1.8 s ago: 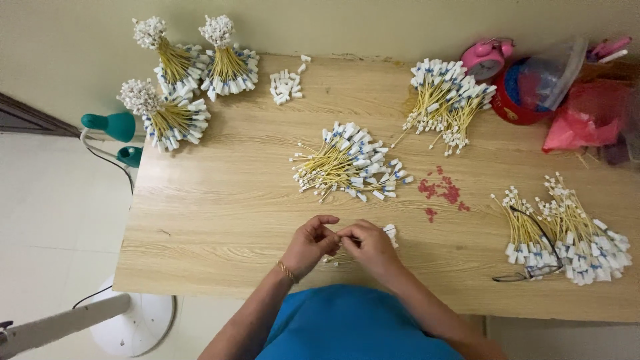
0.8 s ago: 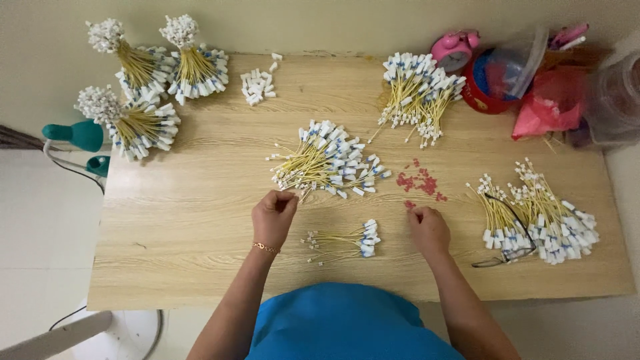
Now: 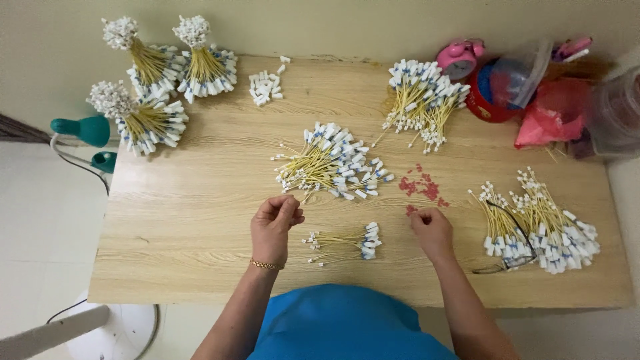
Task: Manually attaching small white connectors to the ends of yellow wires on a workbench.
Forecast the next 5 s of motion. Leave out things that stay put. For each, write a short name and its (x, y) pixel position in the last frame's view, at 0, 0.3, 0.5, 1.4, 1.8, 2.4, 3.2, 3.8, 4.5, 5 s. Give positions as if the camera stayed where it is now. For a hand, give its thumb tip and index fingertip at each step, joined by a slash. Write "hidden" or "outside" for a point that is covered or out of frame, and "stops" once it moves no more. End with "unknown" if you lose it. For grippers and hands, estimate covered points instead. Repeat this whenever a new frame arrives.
yellow wire with white connector: (308, 197) (326, 203) (329, 204) (331, 218) (332, 222) (331, 231) hidden hidden hidden hidden
yellow wire with white connector: hidden hidden hidden hidden hidden hidden (300, 172) (314, 195) (314, 196) (319, 197)
left hand: (291, 201)/(294, 202) (312, 209)/(315, 205) (315, 211)/(318, 205) (325, 220)/(323, 206) (326, 223)/(325, 205) (326, 233)/(326, 218) (294, 177)/(291, 175) (303, 207)/(303, 204) (313, 211)/(314, 209) (319, 211)/(322, 206)
right hand: (412, 215)/(416, 216) (375, 211)/(370, 206) (350, 215)/(344, 209) (335, 224)/(334, 216) (334, 225)/(335, 222) (332, 233)/(329, 230) (423, 220)/(425, 215) (419, 210)/(423, 206) (427, 208)/(425, 204) (380, 204)/(377, 201)

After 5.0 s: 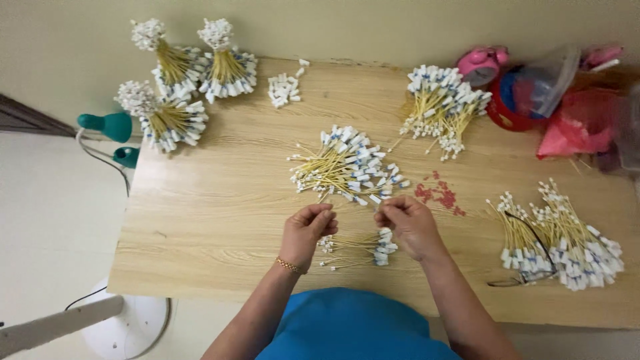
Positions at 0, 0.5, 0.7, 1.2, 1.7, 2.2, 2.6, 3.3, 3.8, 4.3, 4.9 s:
yellow wire with white connector: (328, 199) (338, 212) (341, 216) (340, 215) (343, 219) (345, 225) (338, 232) hidden hidden hidden hidden
yellow wire with white connector: hidden hidden hidden hidden hidden hidden hidden (314, 176) (312, 172) (325, 200) (339, 213)
left hand: (327, 213)/(331, 208) (331, 216)/(331, 208) (332, 217)/(334, 213) (334, 217)/(334, 206) (338, 222)/(338, 206) (338, 225)/(339, 202) (331, 232)/(334, 217) (309, 179)/(305, 178) (295, 173)/(294, 170) (319, 208)/(318, 212) (329, 214)/(335, 209)
right hand: (389, 208)/(386, 205) (352, 216)/(351, 209) (352, 217)/(350, 212) (346, 220)/(345, 213) (343, 223)/(343, 215) (349, 228)/(346, 224) (338, 233)/(335, 230) (440, 229)/(441, 223) (435, 221)/(439, 218) (424, 217)/(428, 219) (357, 215)/(352, 216)

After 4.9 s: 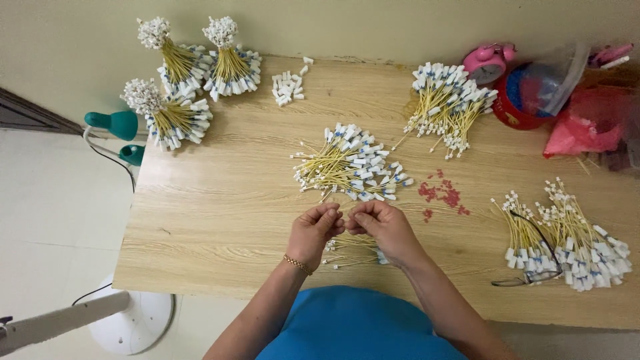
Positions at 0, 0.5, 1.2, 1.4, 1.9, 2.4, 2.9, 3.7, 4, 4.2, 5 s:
yellow wire with white connector: (341, 211) (345, 215) (347, 217) (347, 219) (349, 221) (349, 225) (355, 230) (366, 223) stops
left hand: (331, 212)/(337, 208) (337, 214)/(336, 205) (343, 217)/(341, 206) (342, 218)/(342, 205) (344, 221)/(344, 206) (344, 224)/(346, 213) (304, 165)/(303, 158) (328, 181)/(324, 180) stops
right hand: (359, 214)/(354, 214) (358, 215)/(355, 210) (352, 218)/(355, 213) (350, 221)/(351, 216) (350, 225)/(350, 221) (350, 226)/(348, 224) (352, 227)/(350, 222) (448, 223)/(453, 221) (440, 220)/(443, 217) (439, 220)/(442, 217) (430, 219)/(435, 221)

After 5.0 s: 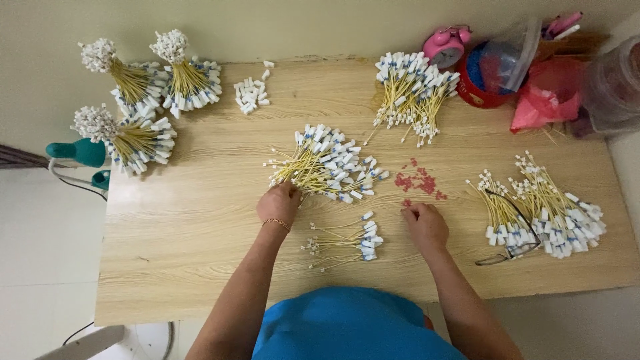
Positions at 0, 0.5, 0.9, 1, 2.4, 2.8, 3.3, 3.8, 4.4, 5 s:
yellow wire with white connector: hidden hidden (302, 192) (301, 191) (298, 198) (296, 205) (306, 210) (309, 211) (315, 213) (341, 228)
left hand: (298, 190)/(294, 191) (298, 196)/(289, 195) (297, 196)/(290, 197) (296, 195)/(289, 197) (292, 207)/(300, 210) (296, 209)/(293, 202) (304, 213)/(300, 203) (304, 214)/(302, 202) (309, 214)/(308, 201) (331, 263)/(325, 227)
right hand: (403, 212)/(409, 212) (414, 211)/(416, 213) (395, 204)/(390, 201) (381, 206)/(376, 201) (319, 208)/(313, 207) (312, 219)/(310, 212) (311, 221)/(310, 215) (313, 221)/(313, 216) (317, 219)/(317, 216) (370, 222)/(370, 215)

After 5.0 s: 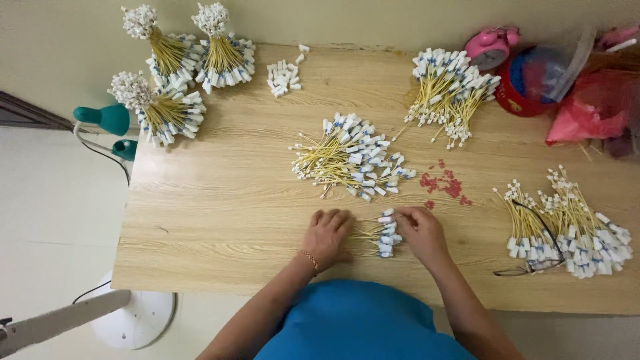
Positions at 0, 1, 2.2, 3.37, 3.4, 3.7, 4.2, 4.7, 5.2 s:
small bunch of yellow wires with white connectors: (366, 236) (199, 203) stops
yellow wire with white connector: hidden hidden (317, 173) (340, 204) (340, 205) (344, 210) (346, 217) (342, 231) (350, 232)
left hand: (354, 254)/(352, 217) (281, 178)/(278, 164) (312, 178)/(310, 176) (341, 206)/(338, 188) (342, 207)/(338, 188) (342, 210)/(340, 190) (341, 217)/(341, 194) (332, 230)/(325, 214) (303, 173)/(304, 172)
right hand: (398, 217)/(398, 210) (445, 212)/(446, 208) (422, 208)/(426, 206) (351, 208)/(351, 202) (351, 209)/(349, 203) (351, 213)/(355, 208) (355, 218)/(350, 214) (344, 237)/(341, 231) (434, 217)/(440, 215)

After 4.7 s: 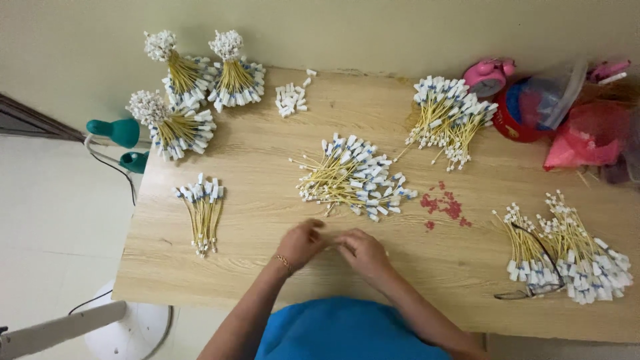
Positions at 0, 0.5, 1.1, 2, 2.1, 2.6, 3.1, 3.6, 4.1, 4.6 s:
yellow wire with white connector: hidden (310, 180) (321, 186) (345, 210) (346, 211) (346, 219) (347, 222) (345, 228) (342, 232) (357, 232)
left hand: (328, 240)/(321, 225) (300, 183)/(301, 182) (307, 193)/(307, 188) (335, 216)/(340, 208) (336, 217)/(342, 209) (340, 222)/(336, 204) (341, 224)/(340, 204) (338, 230)/(340, 208) (335, 233)/(338, 215) (310, 171)/(310, 164)
right hand: (339, 247)/(337, 242) (428, 229)/(434, 228) (420, 225)/(426, 227) (358, 220)/(354, 218) (358, 219)/(354, 216) (350, 223)/(352, 218) (349, 229)/(350, 224) (347, 235)/(346, 230) (343, 234)/(342, 232) (374, 222)/(371, 218)

